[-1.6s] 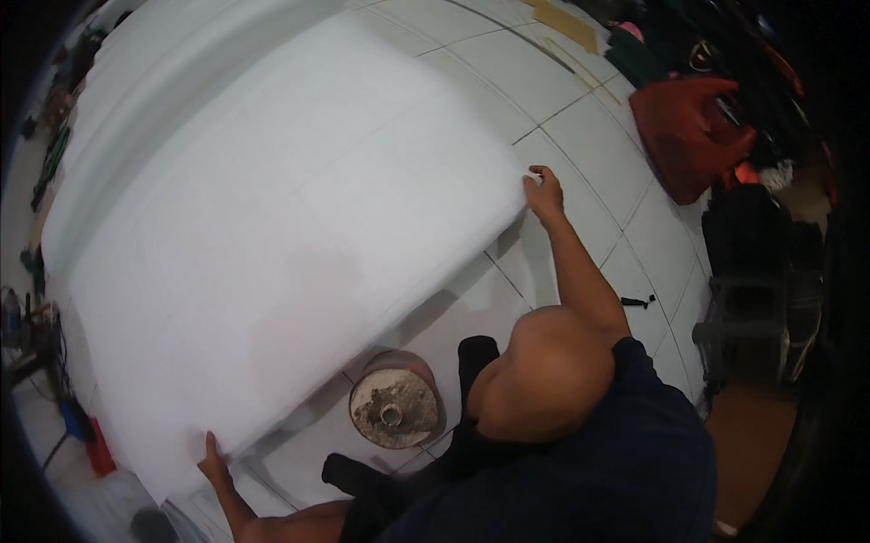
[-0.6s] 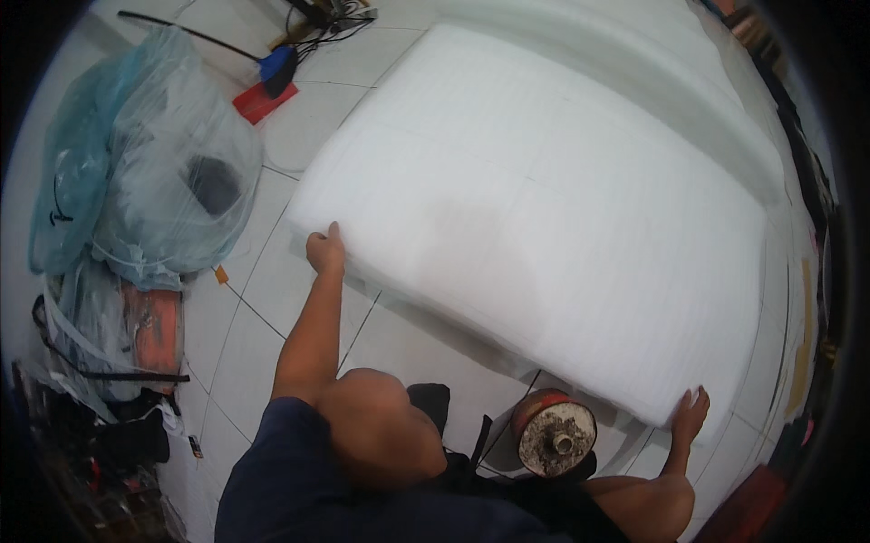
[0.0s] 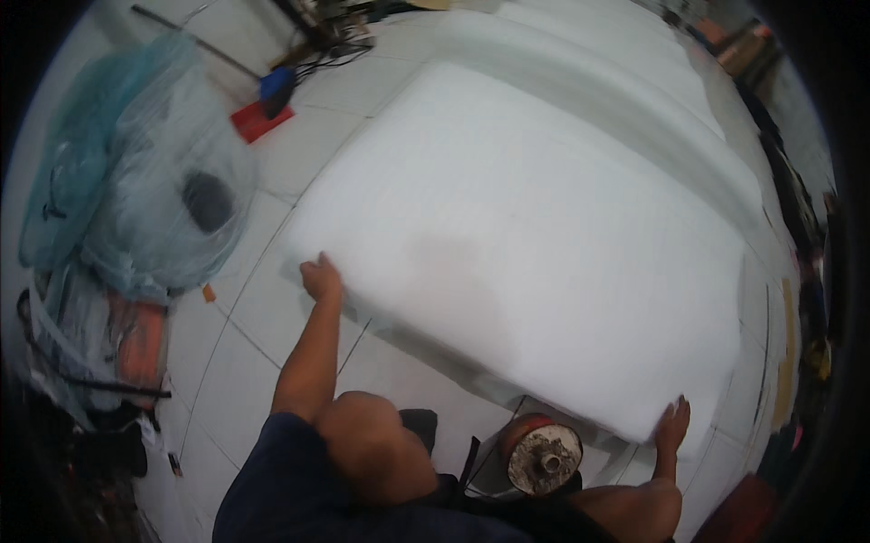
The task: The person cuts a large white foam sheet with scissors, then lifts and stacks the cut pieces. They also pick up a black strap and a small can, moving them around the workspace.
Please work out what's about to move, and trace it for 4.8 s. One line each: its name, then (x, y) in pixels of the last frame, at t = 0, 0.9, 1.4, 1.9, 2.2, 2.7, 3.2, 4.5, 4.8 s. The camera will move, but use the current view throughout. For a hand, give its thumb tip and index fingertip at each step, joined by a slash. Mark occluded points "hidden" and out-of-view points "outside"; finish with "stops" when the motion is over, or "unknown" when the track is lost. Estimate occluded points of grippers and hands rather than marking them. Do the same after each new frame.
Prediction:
white foam sheet: (537, 217) (540, 256) (560, 215) (560, 215) (560, 215) (560, 215) (560, 215) (541, 195) (566, 170)
red can with crusty top: (541, 455) (541, 455) (538, 454) (586, 417) (599, 322) (584, 312) stops
left hand: (309, 256)/(297, 266) (450, 359)/(469, 313) (458, 362)/(478, 319) (461, 362)/(482, 320) (454, 363)/(478, 321) (476, 371)/(475, 335) (564, 508)/(518, 477) (698, 162)/(680, 194) (701, 104)/(685, 123)
right hand: (667, 399)/(679, 389) (694, 400)/(708, 400) (540, 481)/(546, 461) (601, 425)/(619, 412) (606, 326)/(621, 316) (600, 337)/(610, 306) unknown

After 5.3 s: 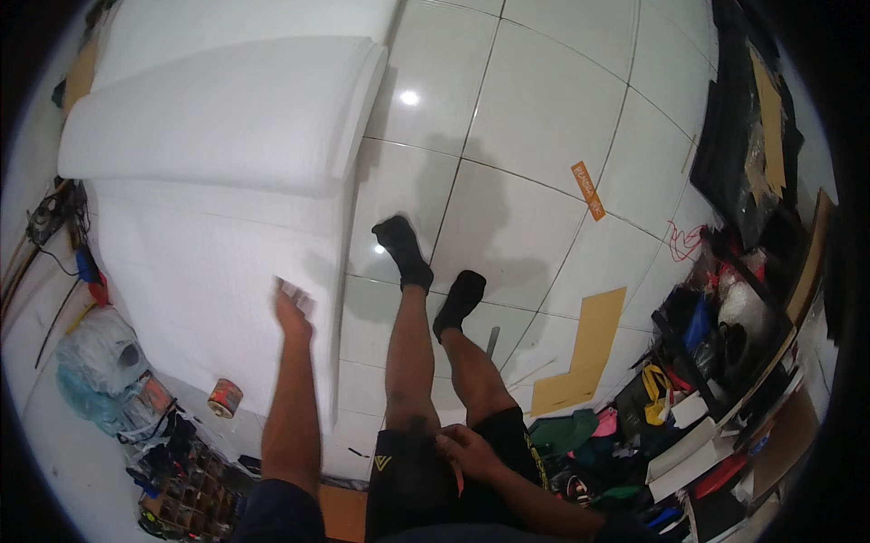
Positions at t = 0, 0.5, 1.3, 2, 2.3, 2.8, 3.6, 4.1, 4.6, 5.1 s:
white foam sheet: (217, 176) (252, 154) (238, 54) outside outside hidden hidden hidden hidden hidden
left hand: (275, 278)/(285, 278) (341, 251)/(336, 267) (252, 8)/(247, 51) unknown
right hand: (440, 440)/(437, 436) (436, 414)/(432, 415) (598, 88)/(578, 109) unknown

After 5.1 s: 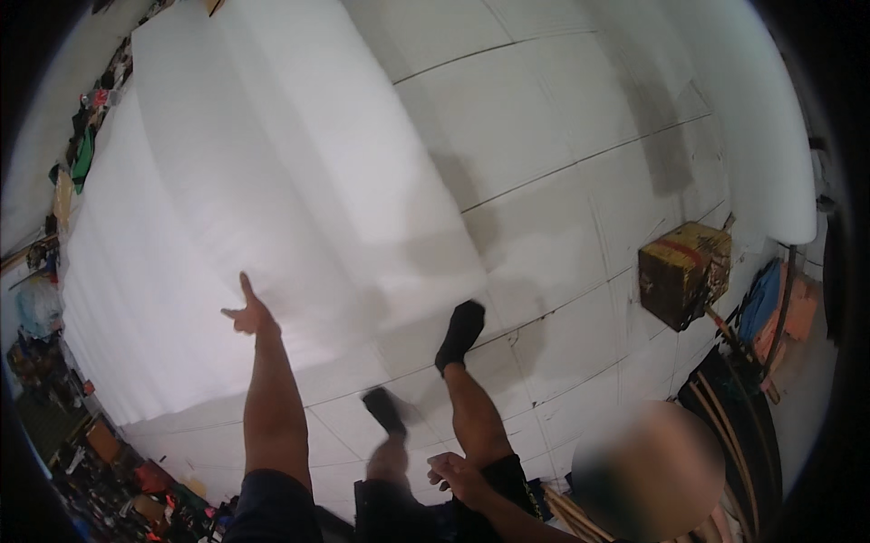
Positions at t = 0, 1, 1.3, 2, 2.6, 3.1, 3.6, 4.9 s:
white foam sheet: (217, 231) (214, 248) (274, 230) (335, 232) (329, 258) (308, 222) (115, 322) (115, 322)
left hand: (245, 276)/(227, 304) (441, 369)/(436, 376) (394, 329)/(407, 347) (399, 309)/(416, 313) (399, 298)/(420, 302) (399, 311)/(413, 301) (522, 337)/(513, 336) outside
right hand: (436, 461)/(430, 465) (497, 242)/(505, 236) (373, 131)/(401, 111) (387, 105)/(407, 106) (394, 101)/(413, 98) (397, 122)/(411, 109) (572, 205)/(582, 189) (223, 477)/(222, 458)

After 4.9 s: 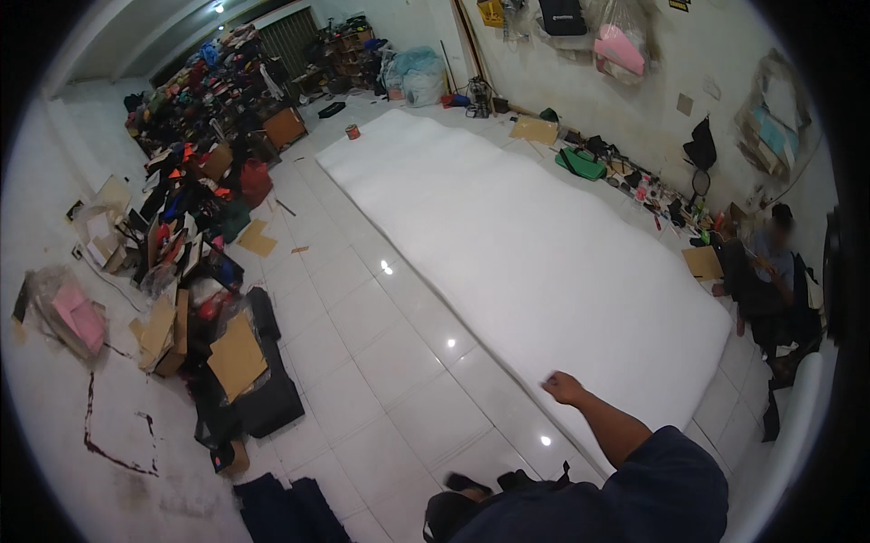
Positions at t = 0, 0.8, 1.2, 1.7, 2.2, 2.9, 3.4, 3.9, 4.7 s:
left hand: outside (281, 320)/(284, 326) (303, 289)/(303, 301) (270, 206)/(271, 211) (279, 194)/(280, 198) (271, 158)/(272, 161) (275, 141)/(275, 143) (313, 108)/(313, 111) (364, 104)/(368, 105)
right hand: (543, 388)/(551, 384) (474, 315)/(484, 324) (384, 172)/(392, 175) (388, 211)/(395, 216) (331, 121)/(336, 123) (334, 137)/(338, 139) (319, 127)/(322, 130) (326, 125)/(326, 129) (355, 116)/(356, 120)

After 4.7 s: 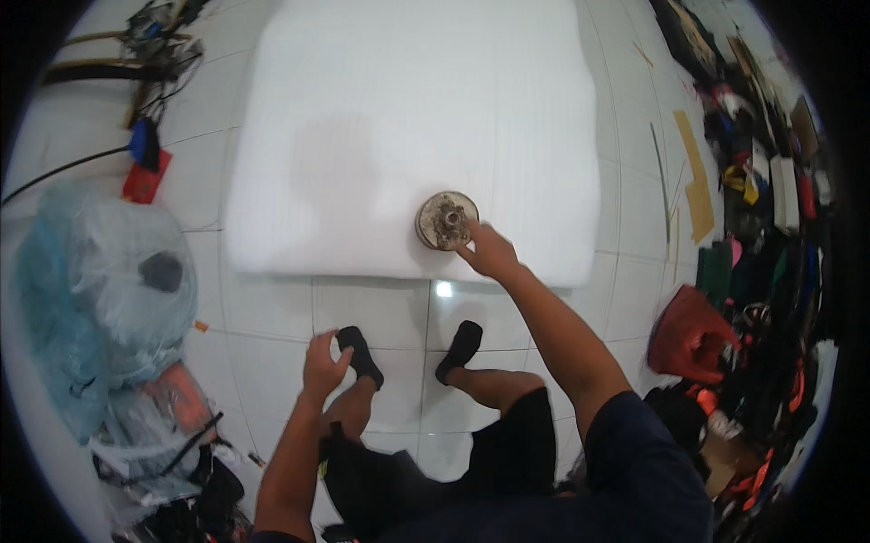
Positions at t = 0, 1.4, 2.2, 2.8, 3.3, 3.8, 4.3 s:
white foam sheet: (415, 109) (415, 109) (415, 109) (418, 183) (416, 184) (385, 176) (442, 153)
red can with crusty top: (447, 221) (427, 326) stops
left hand: (349, 352)/(334, 330) (385, 274)/(388, 239) (385, 262)/(387, 234) (374, 268)/(380, 239) (373, 267)/(377, 244) (371, 275)/(377, 244) (365, 272)/(369, 241)
right hand: (455, 249)/(466, 223) (428, 339)/(434, 329) (431, 311)/(434, 301) (447, 278)/(445, 261) stops

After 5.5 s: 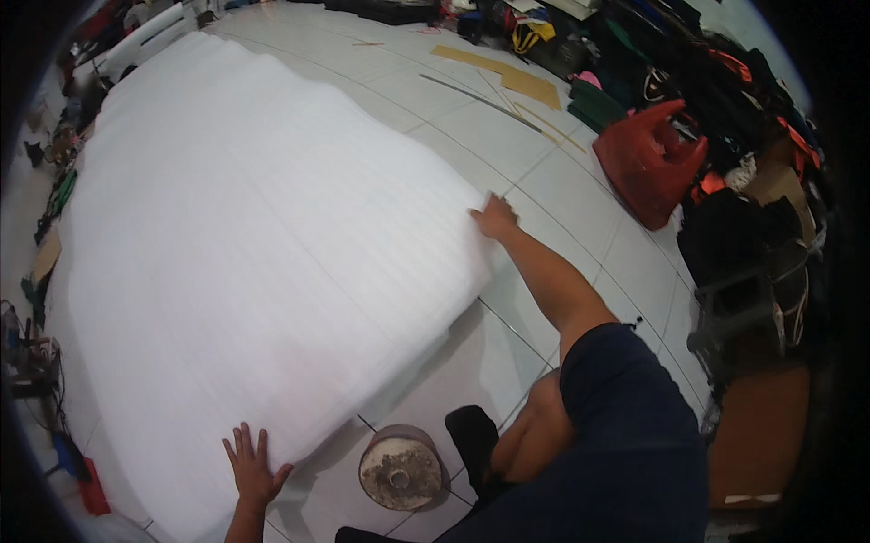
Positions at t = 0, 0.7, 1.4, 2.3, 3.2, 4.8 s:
white foam sheet: (252, 231) (251, 274) (165, 175) stops
red can with crusty top: (402, 468) (402, 468) (401, 468) (237, 329) (245, 329) (245, 329)
left hand: (292, 468)/(260, 434) (299, 457)/(272, 424) (297, 457)/(271, 424) (297, 460)/(272, 428) outside unknown
right hand: (465, 213)/(480, 203) (507, 210)/(509, 202) (430, 476)/(406, 471) (220, 321)/(229, 299) (578, 473)/(585, 438) outside

